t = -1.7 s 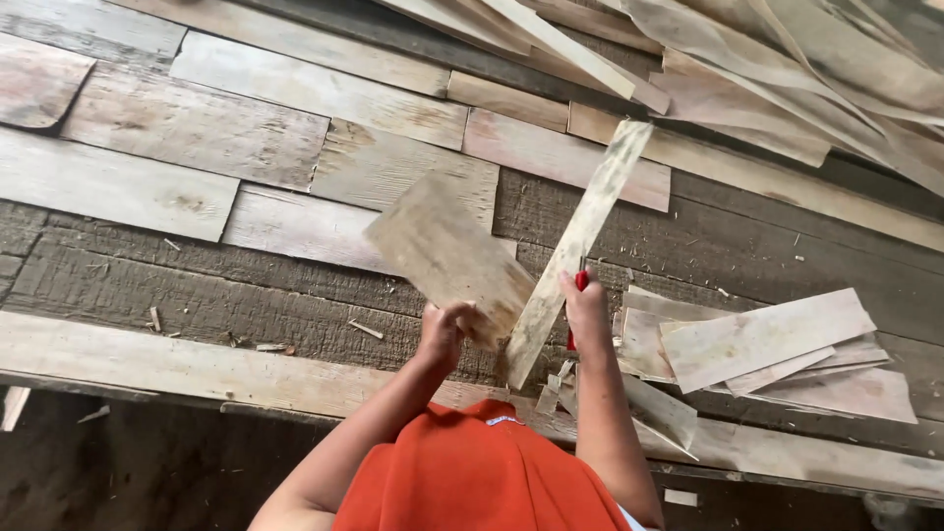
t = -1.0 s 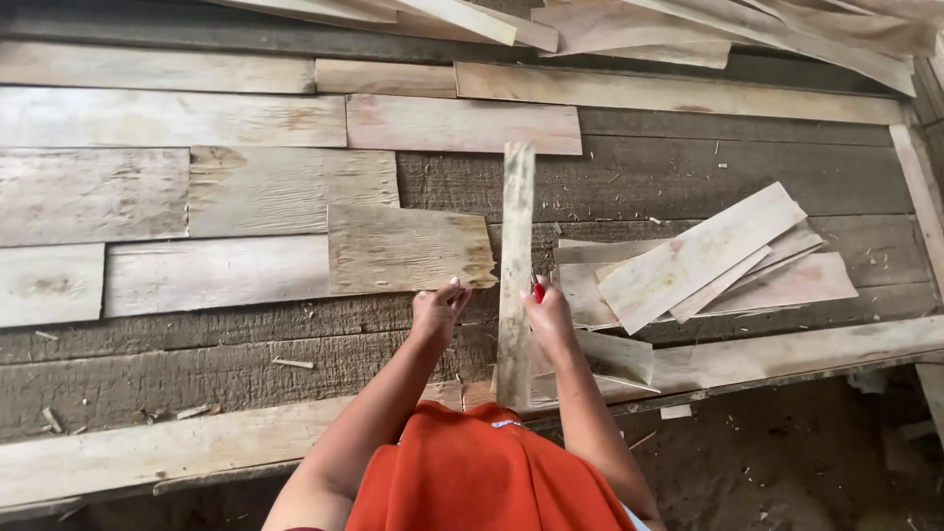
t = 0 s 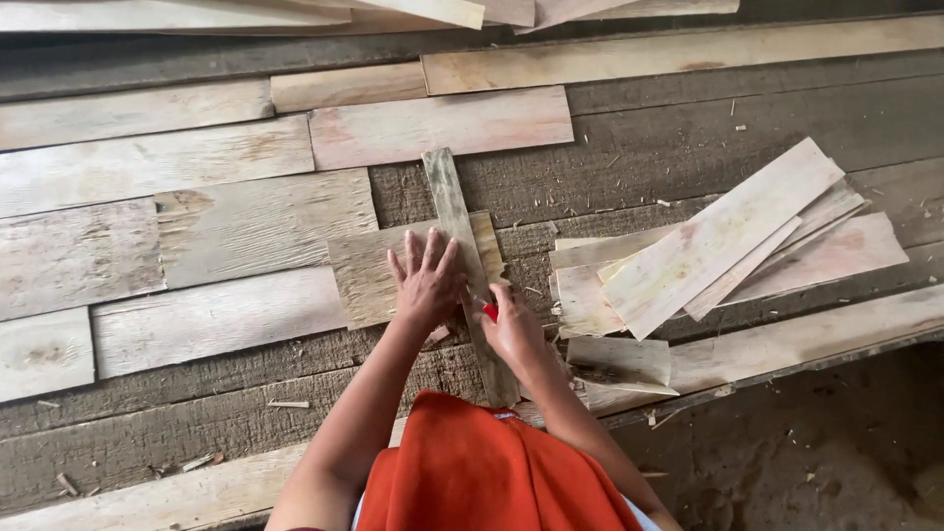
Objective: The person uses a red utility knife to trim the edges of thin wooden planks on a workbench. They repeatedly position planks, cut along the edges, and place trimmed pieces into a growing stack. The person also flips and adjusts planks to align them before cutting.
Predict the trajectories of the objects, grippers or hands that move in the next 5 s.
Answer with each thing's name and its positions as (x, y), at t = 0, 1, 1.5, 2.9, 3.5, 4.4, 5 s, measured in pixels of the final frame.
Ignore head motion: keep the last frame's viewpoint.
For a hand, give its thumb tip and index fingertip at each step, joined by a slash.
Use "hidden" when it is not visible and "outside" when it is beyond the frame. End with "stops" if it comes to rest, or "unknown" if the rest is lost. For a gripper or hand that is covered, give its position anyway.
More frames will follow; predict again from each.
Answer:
red utility knife: (494, 316) (505, 303) (505, 307) (503, 343) (503, 352) (536, 308) (497, 328)
left hand: (464, 280)/(456, 243) (471, 282)/(460, 240) (440, 248)/(441, 219) (472, 291)/(464, 253) (472, 293)/(465, 255) (476, 302)/(469, 255) (470, 301)/(468, 257)
right hand: (478, 320)/(487, 291) (484, 314)/(493, 309) (485, 318)/(493, 315) (470, 342)/(493, 321) (467, 352)/(492, 322) (518, 287)/(522, 285) (463, 339)/(491, 317)

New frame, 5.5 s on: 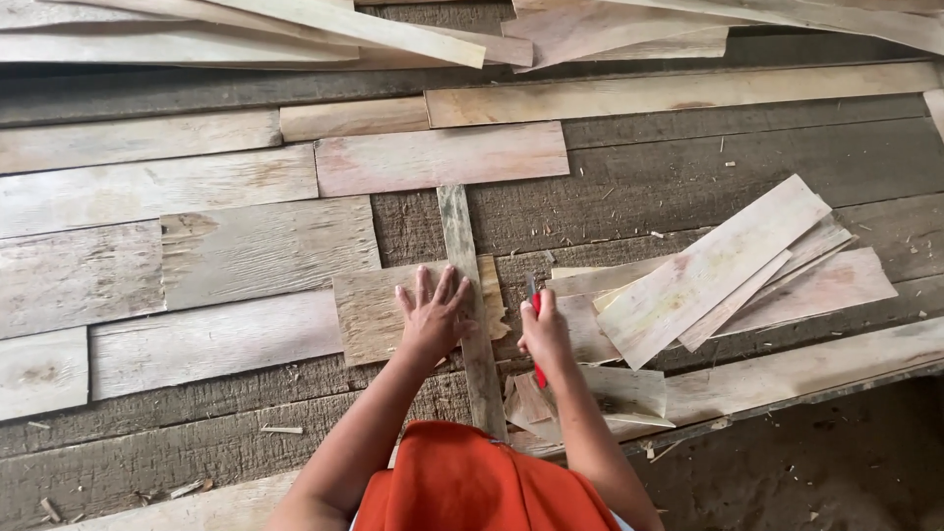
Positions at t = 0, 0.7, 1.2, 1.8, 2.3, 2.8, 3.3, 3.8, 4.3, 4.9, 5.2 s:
red utility knife: (537, 332) (497, 316) (498, 316) (510, 392) (514, 356) (501, 324) (499, 321) (504, 322) (507, 363) (518, 394) (509, 350)
right hand: (523, 308)/(527, 309) (480, 284)/(492, 281) (476, 282)/(486, 278) (491, 354)/(504, 339) (497, 323)/(504, 319) (481, 284)/(489, 276) (475, 282)/(486, 275) (470, 280)/(488, 280) (480, 319)/(490, 305) (490, 374)/(500, 366) (488, 303)/(497, 300)

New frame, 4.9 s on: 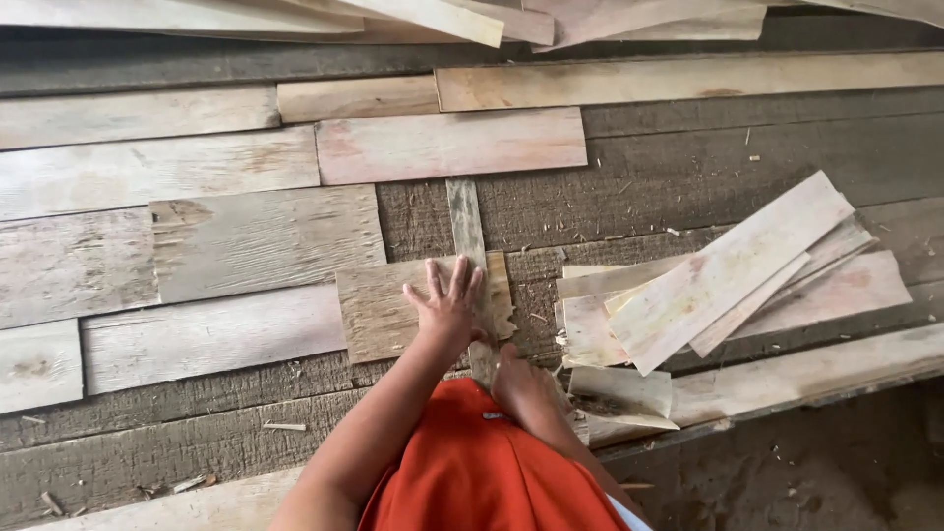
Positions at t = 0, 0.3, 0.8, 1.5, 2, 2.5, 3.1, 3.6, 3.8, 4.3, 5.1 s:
short tan veneer plank: (425, 307) (425, 312) (425, 310) (427, 310) (424, 308) (425, 311) (426, 312) (424, 318) (429, 317) (423, 309) (414, 325)
long narrow wooden straightedge: (478, 308) (478, 312) (477, 308) (479, 311) (479, 309) (477, 309) (477, 311) (475, 323) (480, 324) (475, 315) (530, 311)
red utility knife: (524, 398) (516, 353) (502, 318) (517, 383) (510, 355) (502, 324) (503, 353) (512, 366) (515, 372) (524, 385) (524, 433)
left hand: (490, 343)/(480, 269) (481, 342)/(478, 278) (484, 342)/(477, 278) (483, 344)/(478, 278) (491, 342)/(480, 272) (483, 341)/(477, 277) (482, 341)/(477, 277) (485, 347)/(478, 280) (480, 339)/(479, 276) (460, 298)/(458, 261) (457, 278)/(453, 276)
right hand: (496, 378)/(506, 369) (496, 304)/(505, 300) (482, 276)/(493, 274) (497, 344)/(507, 324) (511, 371)/(509, 362) (482, 277)/(492, 276) (485, 306)/(498, 298) (492, 368)/(501, 346) (508, 370)/(510, 366) (459, 356)/(486, 328) (512, 291)/(517, 287)

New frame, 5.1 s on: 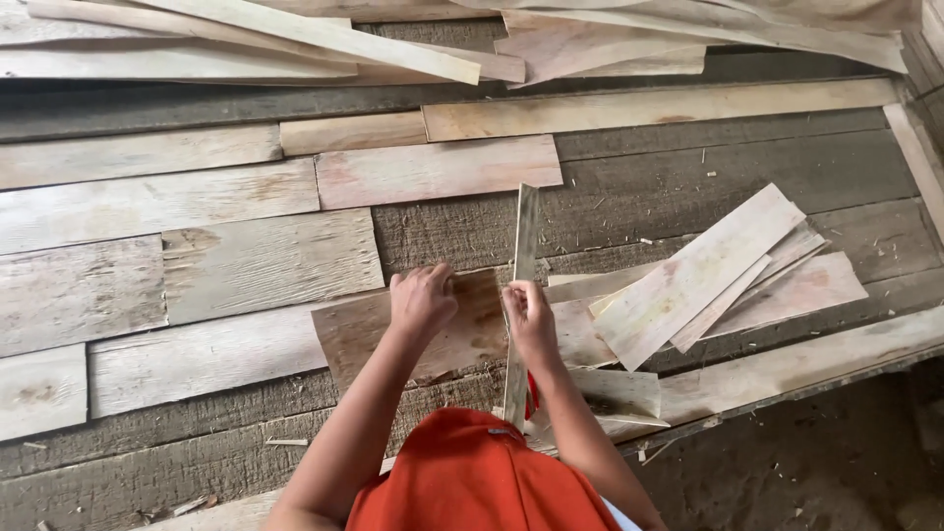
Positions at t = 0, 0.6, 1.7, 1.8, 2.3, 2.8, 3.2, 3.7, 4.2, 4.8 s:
short tan veneer plank: (413, 335) (430, 330) (424, 334) (424, 333) (436, 330) (428, 338) (436, 356) (429, 362) (434, 376) (428, 380)
long narrow wooden straightedge: (521, 307) (478, 338) stops
left hand: (451, 288)/(447, 287) (447, 289)/(442, 289) (437, 277)/(428, 287) (437, 276)/(428, 288) (441, 269)/(436, 283) (446, 277)/(438, 291) (469, 297)/(456, 309) (462, 303)/(449, 314) (473, 313)/(466, 323) (465, 307)/(461, 318)
right hand: (504, 295)/(508, 293) (509, 279)/(502, 296) (520, 307)/(494, 318) (515, 313)/(500, 332) (521, 312)/(519, 352) (512, 303)/(504, 301) (521, 281)/(514, 287) (509, 306)/(499, 302) (486, 313)/(496, 316) (508, 298)/(506, 288)

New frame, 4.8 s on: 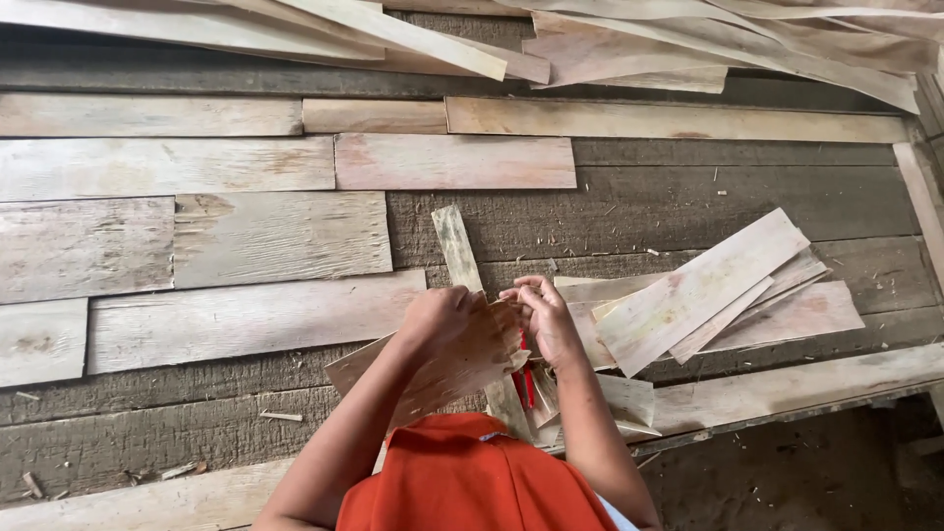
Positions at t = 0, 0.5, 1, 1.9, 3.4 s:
short tan veneer plank: (431, 366) (434, 360) (421, 368) (406, 347) (373, 365)
small jagged veneer offcut: hidden hidden (511, 317) (498, 323) (536, 256)
left hand: (474, 298)/(468, 309) (485, 317)/(477, 310) (481, 317)/(476, 316) (459, 303)/(452, 289) (431, 313)/(435, 302)
right hand: (518, 293)/(516, 283) (479, 313)/(483, 314) (499, 311)/(498, 307) (492, 331)/(493, 328) (514, 338)/(525, 327)

